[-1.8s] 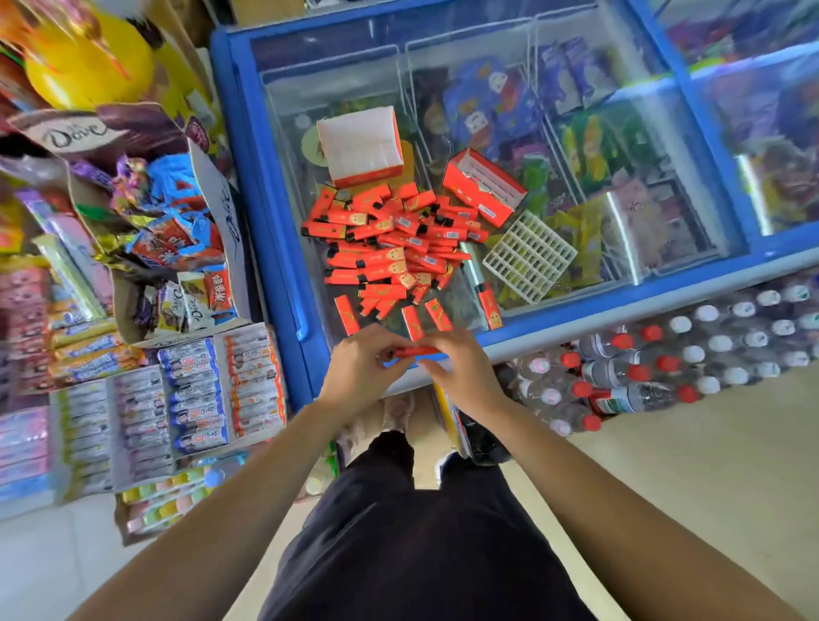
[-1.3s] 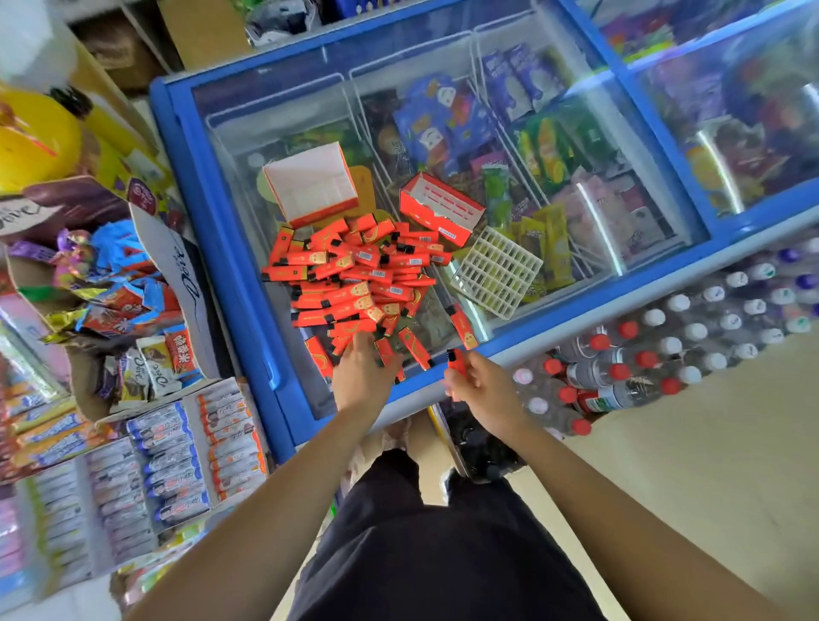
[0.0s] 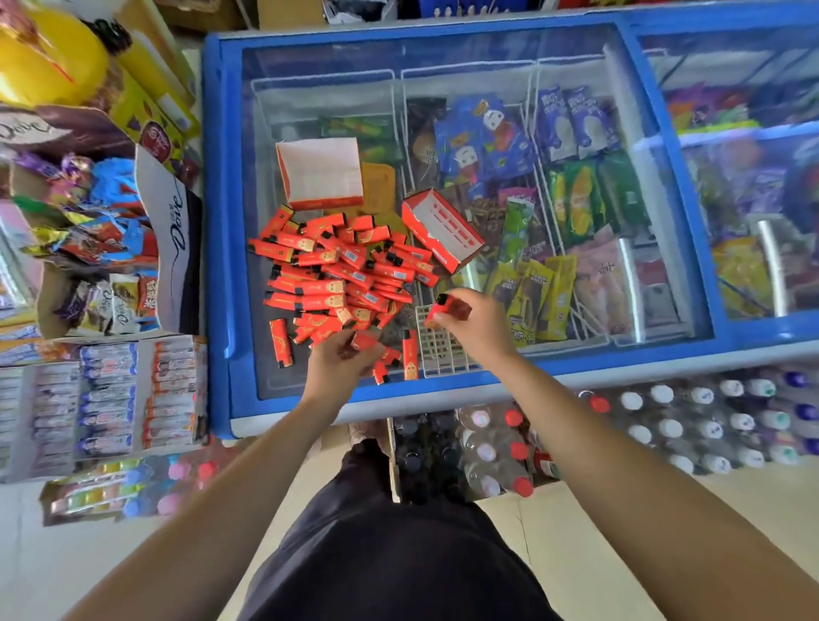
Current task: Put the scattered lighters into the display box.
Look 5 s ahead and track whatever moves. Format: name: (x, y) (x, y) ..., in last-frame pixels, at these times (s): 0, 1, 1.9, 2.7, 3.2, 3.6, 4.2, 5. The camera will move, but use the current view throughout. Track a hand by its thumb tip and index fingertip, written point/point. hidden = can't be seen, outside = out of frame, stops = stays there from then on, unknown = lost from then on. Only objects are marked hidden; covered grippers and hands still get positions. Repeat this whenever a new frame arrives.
red and white display box: (320, 173) (320, 173) (320, 173) (320, 173) (321, 171) (387, 179) (420, 202) (417, 199)
red display box with torn edge: (443, 230) (443, 230) (487, 267) (458, 250) (451, 237) (451, 237) (451, 237) (453, 249)
red lighter: (444, 307) (422, 304) stops
red lighter: (369, 343) (378, 347) (396, 310) (402, 264) (416, 246) (442, 213) (449, 187) (451, 194)
left hand: (379, 347)/(377, 340) (386, 352)/(381, 339) (396, 320)/(387, 312) (397, 281)/(395, 262) (298, 183)/(269, 159) (349, 197)/(344, 157) (375, 213)/(385, 167) (383, 245)/(391, 221)
right hand: (436, 317)/(439, 303) (429, 313)/(422, 293) (454, 275)/(452, 248) (465, 244)/(479, 208) (430, 241)/(430, 227) (454, 212)/(457, 197) (458, 191)/(456, 180) (459, 242)/(462, 207)

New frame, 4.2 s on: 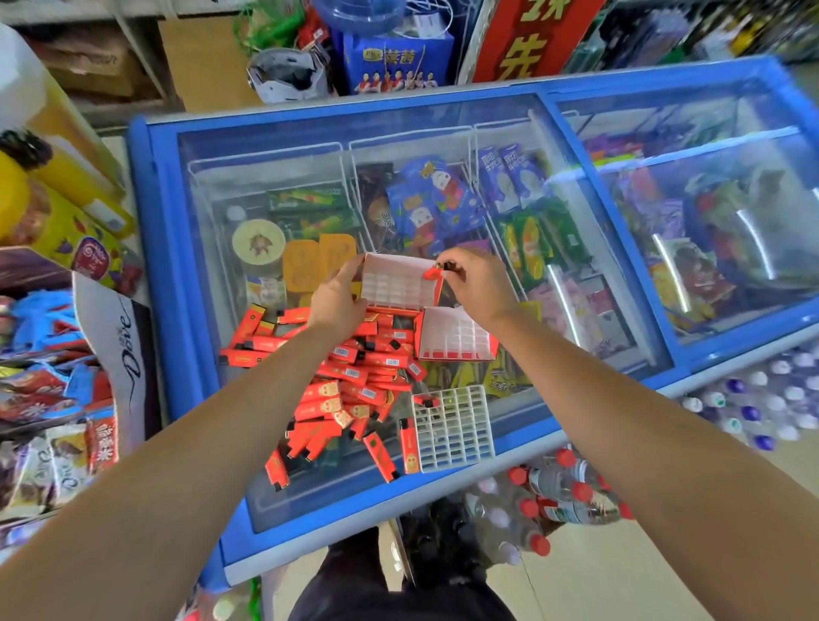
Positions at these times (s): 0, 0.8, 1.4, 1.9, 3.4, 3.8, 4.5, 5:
red lighter: hidden hidden (400, 360) (388, 365) (452, 404) (440, 394) (429, 386) (429, 387)
red lighter: hidden hidden hidden hidden (357, 409) (367, 416) (391, 403) (416, 416)
left hand: (357, 300)/(362, 253) (374, 336)/(379, 310) (402, 371)/(403, 352) (403, 378)/(405, 355) (357, 415)/(358, 408) (359, 425)/(372, 417) (385, 433)/(387, 420) (401, 434)/(411, 422)
right hand: (444, 275)/(441, 265) (457, 329)/(455, 294) (428, 409)/(426, 396) (434, 394)/(443, 366) (460, 419)/(465, 411) (443, 405)/(448, 393) (442, 393)/(442, 389) (436, 433)/(439, 397)

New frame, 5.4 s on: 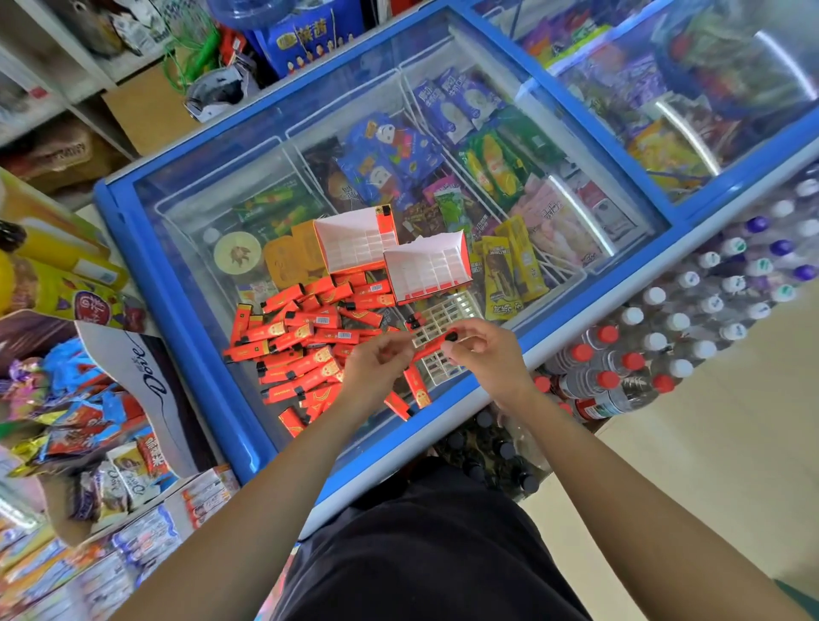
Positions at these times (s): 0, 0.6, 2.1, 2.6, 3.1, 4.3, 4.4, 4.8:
red lighter: (433, 346) (423, 332) stops
red lighter: (416, 385) (416, 385) (410, 380) (430, 368) (434, 335) (424, 338) stops
red lighter: (395, 405) (395, 405) (396, 405) (393, 403) (372, 387) (381, 346) (375, 330) (376, 257)
left hand: (408, 350)/(414, 339) (411, 319)/(415, 310) (390, 420)/(389, 390) (392, 419)/(381, 404) (376, 393)/(372, 373) (376, 342)/(372, 328) (369, 327)/(364, 310) (366, 257)/(361, 248)
right hand: (444, 347)/(447, 331) (428, 337)/(440, 323) (411, 389)/(414, 371) (423, 383)/(425, 369) (439, 344)/(438, 330) (422, 335)/(425, 320) (426, 329)/(432, 315) (434, 267)/(433, 235)

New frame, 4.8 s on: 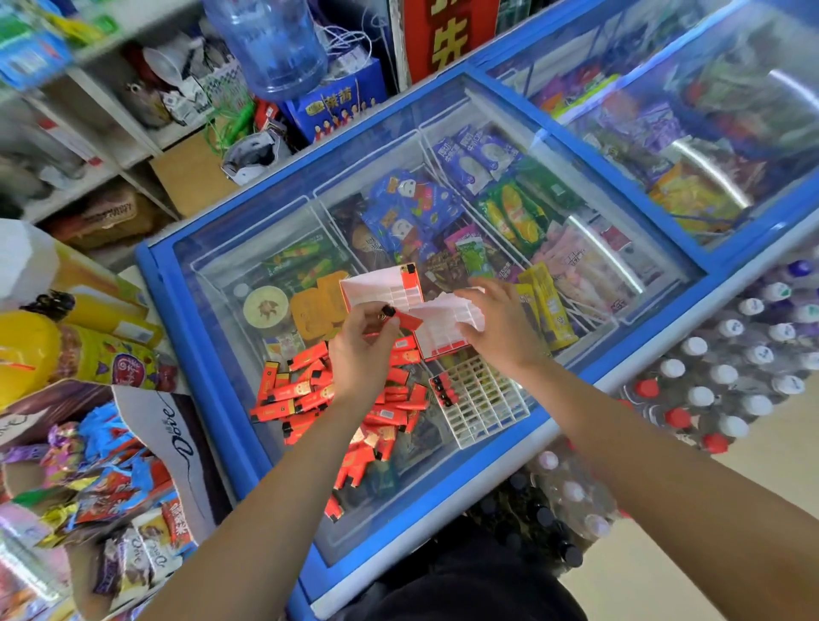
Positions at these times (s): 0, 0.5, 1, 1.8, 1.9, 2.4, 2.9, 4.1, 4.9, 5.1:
red display box with torn edge: (444, 324) (456, 319) (469, 318) (468, 321) (465, 323) (475, 321) stops
red lighter: (402, 318) (399, 284) (406, 280) stops
red lighter: hidden hidden hidden hidden hidden hidden hidden hidden (330, 457) (348, 442)
left hand: (392, 319)/(388, 310) (396, 283)/(392, 277) (403, 282)/(402, 268) (392, 309)/(405, 278) (391, 318)/(403, 285) (343, 445)/(329, 416) (334, 472)/(302, 454) (348, 448)/(318, 464) (341, 464)/(325, 450) (360, 455)/(354, 434)
right hand: (460, 324)/(459, 293) (465, 309)/(458, 287) (497, 298)/(487, 287) (498, 309)/(488, 290) (491, 312)/(485, 289) (384, 392)/(378, 368) (365, 452)/(335, 412) (400, 440)/(386, 429) (397, 450)/(386, 433) (388, 445)/(382, 429)

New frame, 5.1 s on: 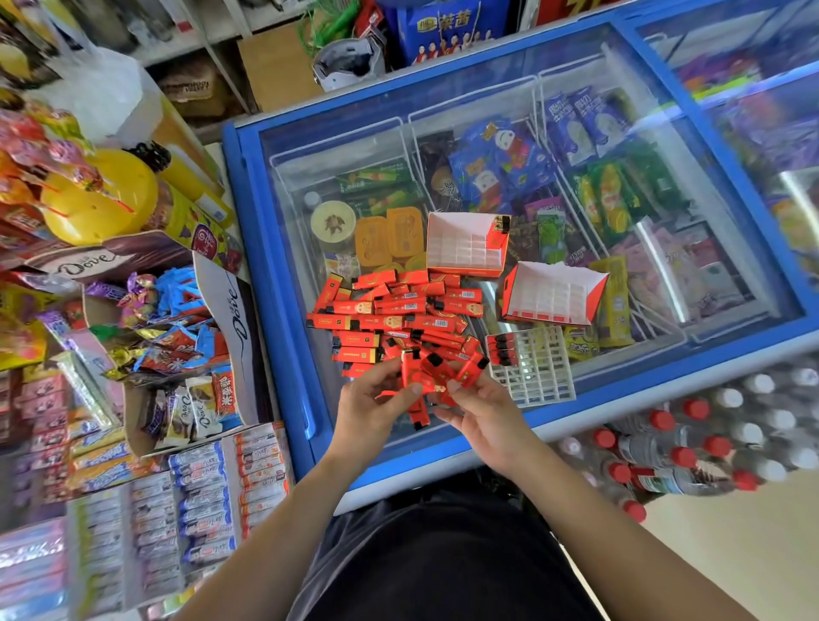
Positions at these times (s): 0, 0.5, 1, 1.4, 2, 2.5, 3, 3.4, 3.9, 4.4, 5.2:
red lighter: (468, 373) (462, 370) (502, 391) (527, 387) (519, 368) (509, 365) stops
red lighter: (411, 369) (424, 359) (441, 373) (440, 376) (434, 378) (438, 379) (471, 390) (519, 387) (521, 385) (513, 371) hidden
red lighter: hidden (413, 359) (429, 366) (426, 370) (417, 373) (421, 374) (453, 382) (437, 382) (434, 383) (435, 381) (453, 384)
left hand: (419, 384)/(418, 363) (434, 372)/(434, 367) (451, 379)/(446, 379) (453, 381)/(449, 376) (442, 386)/(441, 379) (447, 388)/(446, 382) (474, 401)/(473, 394) (459, 399)/(457, 391) (456, 399)/(453, 394) (457, 396)/(455, 388) (476, 404)/(474, 391)
right hand: (445, 383)/(438, 368) (442, 384)/(438, 372) (488, 389)/(479, 376) (525, 394)/(522, 386) (518, 377)/(517, 362) (512, 368)/(512, 358) (471, 395)/(474, 381) (540, 387)/(541, 375) (513, 391)/(522, 385) (499, 370)/(517, 371) (473, 393)/(485, 362)

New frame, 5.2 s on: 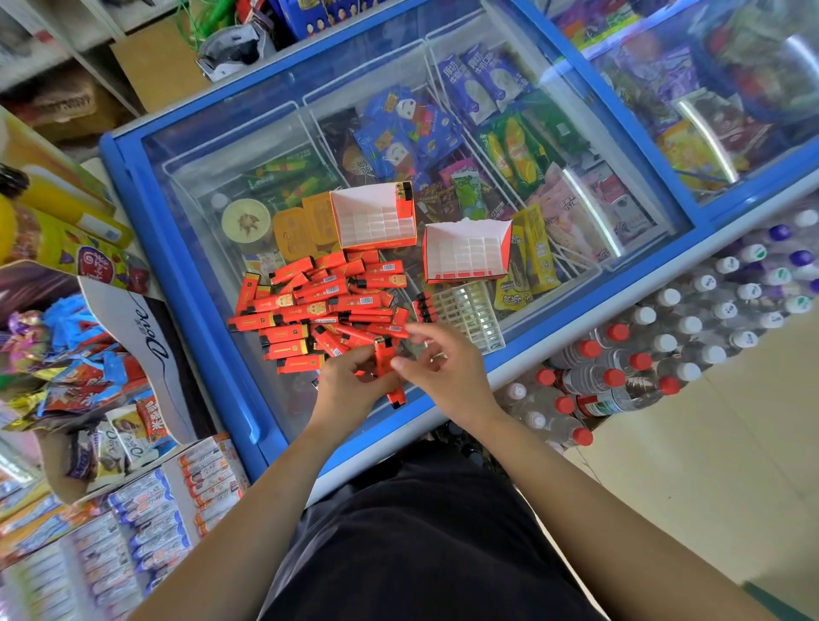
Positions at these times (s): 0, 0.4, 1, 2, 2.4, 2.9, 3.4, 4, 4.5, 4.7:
red lighter: (384, 356) (396, 347) (406, 218) (406, 208) stops
red lighter: hidden (381, 361) (356, 333) (360, 294) (375, 271) (399, 215) (409, 223) stops
red lighter: hidden hidden hidden hidden hidden (389, 266) (389, 266) (389, 266) (389, 267) (379, 248)
left hand: (404, 370)/(400, 358) (403, 377)/(395, 341) (350, 347)/(342, 341) (354, 313)/(348, 304) (362, 271)/(356, 256) (392, 210)/(391, 206) (403, 219)/(405, 213) (394, 285)/(387, 259) (398, 276)/(389, 274) (393, 256)/(371, 270)
right hand: (396, 360)/(404, 327) (395, 344)/(400, 328) (412, 212)/(412, 197) (415, 212)/(410, 199) (400, 277)/(398, 263) (449, 264)/(454, 227) (458, 269)/(455, 229) stops

